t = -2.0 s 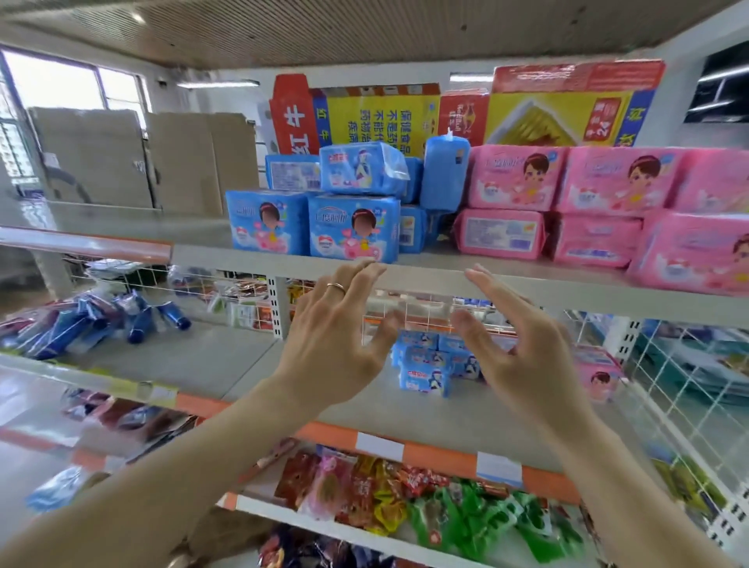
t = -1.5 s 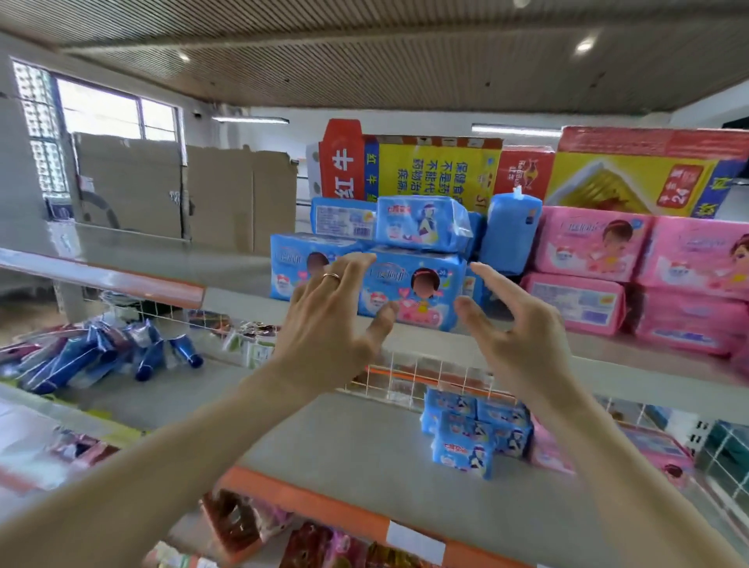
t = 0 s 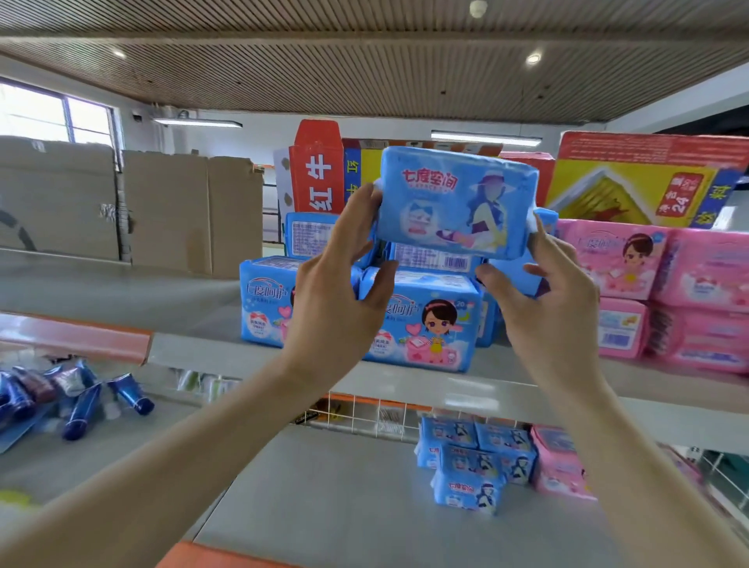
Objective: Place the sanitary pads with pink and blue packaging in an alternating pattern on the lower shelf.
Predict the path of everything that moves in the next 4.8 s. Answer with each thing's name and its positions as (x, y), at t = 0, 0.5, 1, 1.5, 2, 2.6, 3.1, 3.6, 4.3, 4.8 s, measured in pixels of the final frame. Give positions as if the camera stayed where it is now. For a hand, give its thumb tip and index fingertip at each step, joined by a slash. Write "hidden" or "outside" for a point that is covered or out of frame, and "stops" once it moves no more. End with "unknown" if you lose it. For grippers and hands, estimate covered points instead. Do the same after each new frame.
small blue sanitary pad pack: (456, 203) (504, 261) (597, 437) outside (558, 549) (566, 524) (555, 502) (532, 488) (511, 484) (514, 484)
small blue sanitary pad pack: (468, 478) (468, 478) (468, 478) (468, 478) (468, 478) (468, 478) (468, 478) (468, 478) (447, 476) (448, 474)
left hand: (389, 262)/(361, 181) (466, 329)/(419, 229) (613, 567)/(512, 424) outside outside/(507, 525) (538, 538)/(528, 543) (535, 516)/(528, 520) (509, 502)/(504, 511) (449, 484)/(422, 460) (462, 502)/(420, 467)
right hand: (482, 264)/(508, 216) (554, 345)/(567, 285) outside/(734, 450) outside outside/(593, 553) (580, 551)/(587, 529) (573, 518)/(574, 504) (544, 508)/(548, 494) (525, 505)/(530, 490) (517, 508)/(543, 481)

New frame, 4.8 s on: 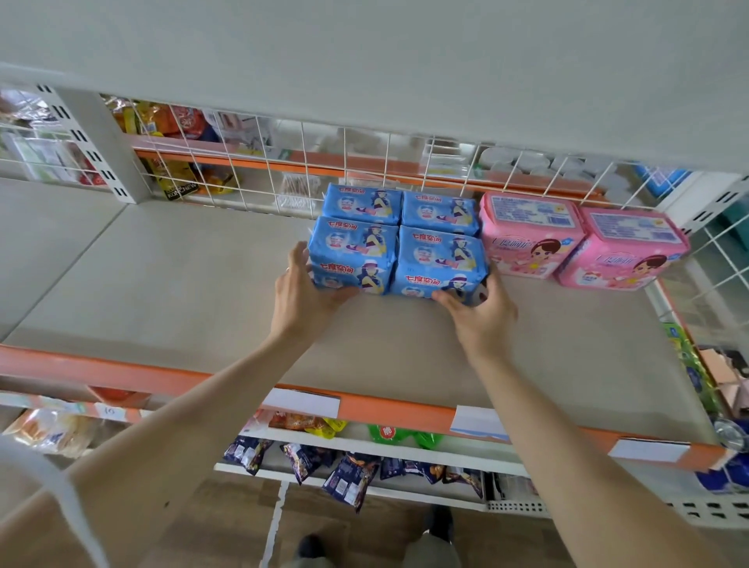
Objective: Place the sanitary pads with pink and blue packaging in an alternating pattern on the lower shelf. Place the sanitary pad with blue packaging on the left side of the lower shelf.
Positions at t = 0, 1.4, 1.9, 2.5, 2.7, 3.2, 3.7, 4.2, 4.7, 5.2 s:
left hand: (362, 286)/(314, 247) (359, 274)/(321, 242) (357, 279)/(319, 246) (368, 329)/(345, 262) (400, 377)/(376, 277) unknown
right hand: (433, 290)/(476, 259) (432, 281)/(461, 265) (429, 295)/(466, 266) (436, 350)/(504, 288) (464, 377)/(543, 287) unknown

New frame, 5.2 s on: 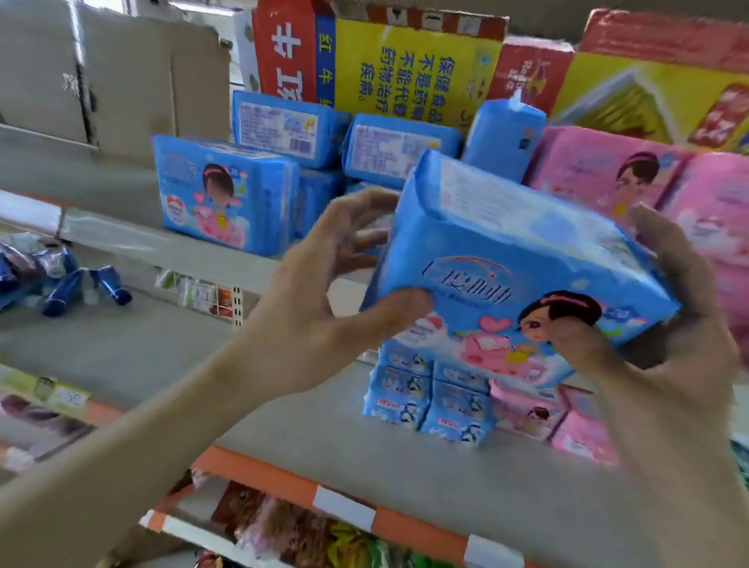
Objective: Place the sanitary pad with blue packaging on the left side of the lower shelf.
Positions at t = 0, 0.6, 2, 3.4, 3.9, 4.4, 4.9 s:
large blue sanitary pad pack with cartoon girl: (515, 275) outside (230, 457) (246, 353) (249, 344) (254, 330) (239, 323)
left hand: (426, 292)/(406, 205) outside/(527, 539) (190, 438)/(196, 473) (228, 358)/(232, 354) (237, 347)/(240, 342) (247, 332)/(239, 334) (230, 342)/(230, 326)
right hand: (499, 337)/(562, 257) outside (290, 472)/(288, 447) (278, 369)/(292, 350) (277, 359)/(290, 348) (281, 341)/(290, 338) (263, 336)/(294, 320)

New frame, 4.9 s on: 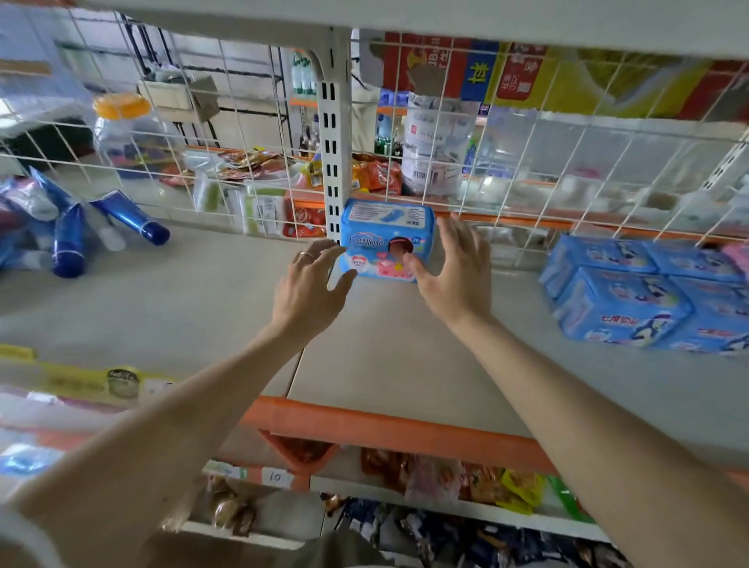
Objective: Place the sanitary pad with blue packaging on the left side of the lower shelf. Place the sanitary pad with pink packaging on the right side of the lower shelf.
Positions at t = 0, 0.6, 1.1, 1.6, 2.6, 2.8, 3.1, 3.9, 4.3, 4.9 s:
left hand: (353, 271)/(342, 247) (409, 314)/(393, 252) (565, 417)/(518, 304) unknown
right hand: (409, 253)/(439, 222) (426, 308)/(449, 255) (656, 407)/(652, 316) unknown

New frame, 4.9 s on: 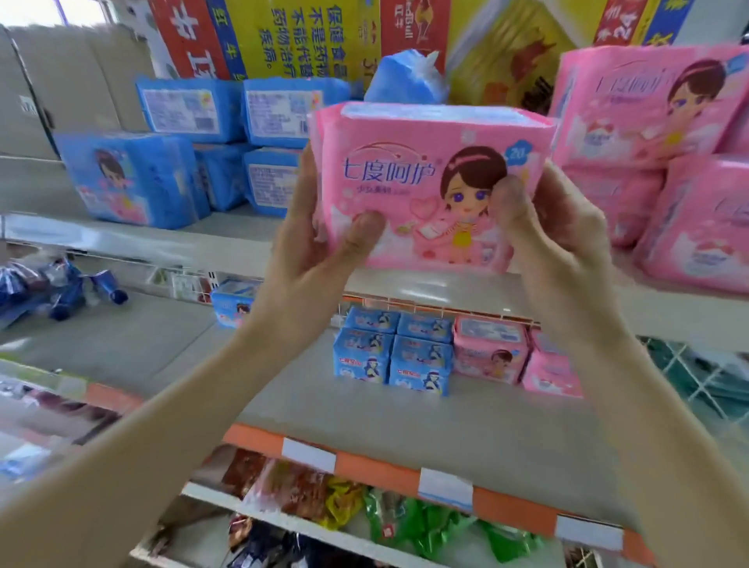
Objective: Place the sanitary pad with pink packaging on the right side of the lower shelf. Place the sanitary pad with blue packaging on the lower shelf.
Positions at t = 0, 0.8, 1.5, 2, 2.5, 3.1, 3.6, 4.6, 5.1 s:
pink sanitary pad pack: (428, 187) (332, 404) (432, 478) (555, 443) (576, 417) (580, 399) stops
left hand: (375, 218)/(351, 169) (243, 423)/(254, 348) (363, 489)/(367, 460) (519, 448)/(507, 429) (565, 431)/(541, 412) (557, 416)/(537, 394) (555, 405)/(534, 386) (385, 411)/(367, 361) unknown
right hand: (503, 179)/(484, 185) (343, 412)/(322, 489) (447, 506)/(433, 517) (604, 476)/(592, 460) (620, 438)/(615, 420) (613, 419)/(606, 405) (611, 415)/(605, 395) (465, 402)/(470, 344) unknown

